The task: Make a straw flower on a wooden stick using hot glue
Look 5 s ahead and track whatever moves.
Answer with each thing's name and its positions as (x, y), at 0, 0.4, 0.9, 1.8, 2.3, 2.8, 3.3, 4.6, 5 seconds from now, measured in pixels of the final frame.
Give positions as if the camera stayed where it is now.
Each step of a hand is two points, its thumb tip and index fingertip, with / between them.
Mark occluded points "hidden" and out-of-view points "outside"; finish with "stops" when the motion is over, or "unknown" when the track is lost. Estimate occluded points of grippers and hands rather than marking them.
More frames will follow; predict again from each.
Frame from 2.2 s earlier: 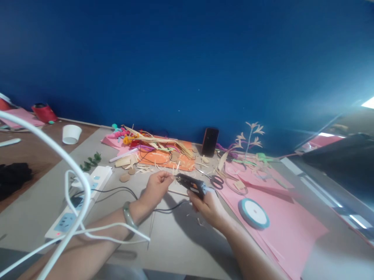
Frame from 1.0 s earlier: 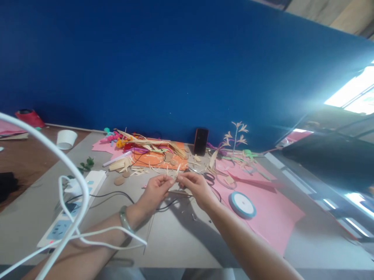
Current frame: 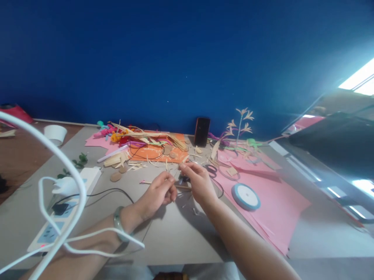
small straw flower: (183, 163) (182, 164) (184, 164) (183, 165) (183, 164) (181, 167) (181, 167) (180, 168) (178, 169)
left hand: (176, 176)/(174, 183) (177, 177)/(172, 183) (176, 177)/(170, 175) (176, 177)/(173, 178) (175, 177)/(171, 179) (176, 178)/(171, 180) (177, 179)/(172, 181) stops
right hand: (181, 165)/(181, 169) (181, 167)/(179, 171) (182, 167)/(181, 173) (181, 168)/(180, 174) (180, 169)/(180, 174) (179, 172)/(181, 173) (178, 173)/(182, 173) (177, 175)/(181, 176) (177, 176)/(179, 175)

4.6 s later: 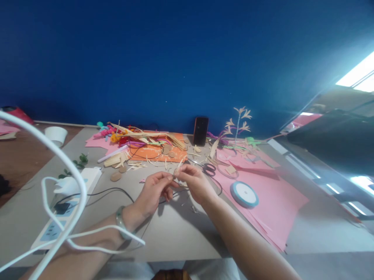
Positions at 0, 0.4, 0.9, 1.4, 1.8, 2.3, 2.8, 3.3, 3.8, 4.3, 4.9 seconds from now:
small straw flower: (178, 166) (177, 168) (175, 167) (157, 153) (156, 153) (158, 152) (171, 160) (174, 163) stops
thin straw petal: (166, 165) (166, 165) (166, 165) (166, 165) (165, 166) (170, 169) (178, 174) (177, 168) (176, 164) stops
left hand: (173, 177)/(174, 181) (174, 176)/(172, 180) (171, 174)/(170, 178) (157, 160)/(156, 163) (156, 160)/(155, 162) (158, 160)/(157, 164) (167, 169)/(166, 170) (170, 172)/(172, 175) stops
right hand: (175, 173)/(179, 174) (175, 174)/(178, 174) (180, 168)/(180, 168) (186, 164)/(185, 165) (169, 166)/(170, 166) (170, 166)/(170, 169) (178, 176)/(179, 179) (179, 166)/(181, 169) (175, 166)/(173, 164) (181, 164)/(179, 160) (179, 166)/(178, 159)

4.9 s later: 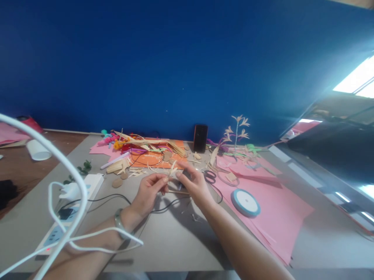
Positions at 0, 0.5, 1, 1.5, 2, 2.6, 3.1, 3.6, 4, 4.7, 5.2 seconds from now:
right hand: (178, 172)/(177, 166) (177, 171)/(176, 177) (175, 172)/(175, 178) (176, 172)/(175, 178) (175, 173)/(175, 178) (173, 174)/(174, 178) (172, 175)/(172, 179) (173, 174)/(174, 179) (172, 177)/(173, 178) (173, 175)/(174, 179) (173, 174)/(175, 180)

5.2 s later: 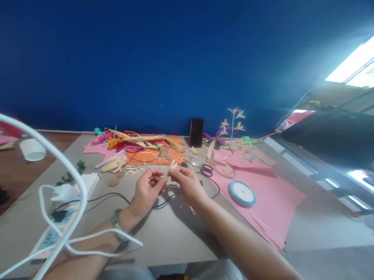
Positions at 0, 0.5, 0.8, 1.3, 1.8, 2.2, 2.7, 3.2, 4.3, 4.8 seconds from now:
left hand: (167, 178)/(162, 175) (167, 177)/(166, 173) (166, 176)/(166, 176) (167, 177)/(165, 177) (166, 175)/(164, 176) (165, 174)/(164, 175) (168, 176)/(167, 181) (171, 179)/(168, 184) (168, 177)/(166, 182) (167, 176)/(165, 182)

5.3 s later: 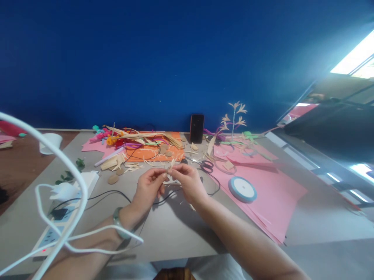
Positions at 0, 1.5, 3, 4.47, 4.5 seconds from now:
right hand: (169, 169)/(172, 171) (171, 168)/(173, 171) (170, 169)/(172, 171) (175, 164)/(179, 168) (175, 164)/(179, 168)

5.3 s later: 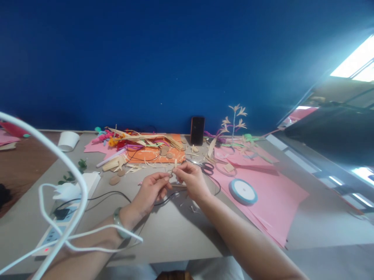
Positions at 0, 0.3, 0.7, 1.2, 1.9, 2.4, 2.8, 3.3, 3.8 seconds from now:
small straw flower: (176, 165) (176, 164) (176, 161) (157, 169) (149, 159) (134, 165) (139, 161) stops
thin straw petal: hidden hidden hidden hidden hidden hidden hidden (157, 159) (165, 163)
left hand: (170, 178)/(171, 177) (171, 177)/(171, 178) (168, 176)/(168, 175) (180, 192)/(177, 193) (184, 215)/(182, 215) (183, 209)/(180, 209) (179, 196)/(178, 197) (167, 174)/(166, 176) (163, 170)/(160, 169)
right hand: (173, 169)/(178, 173) (174, 168)/(178, 172) (173, 165)/(178, 167) (164, 172)/(164, 170) (157, 158)/(156, 159) (141, 168)/(141, 167) (144, 159)/(147, 161) (157, 156)/(161, 157) (166, 160)/(173, 161)

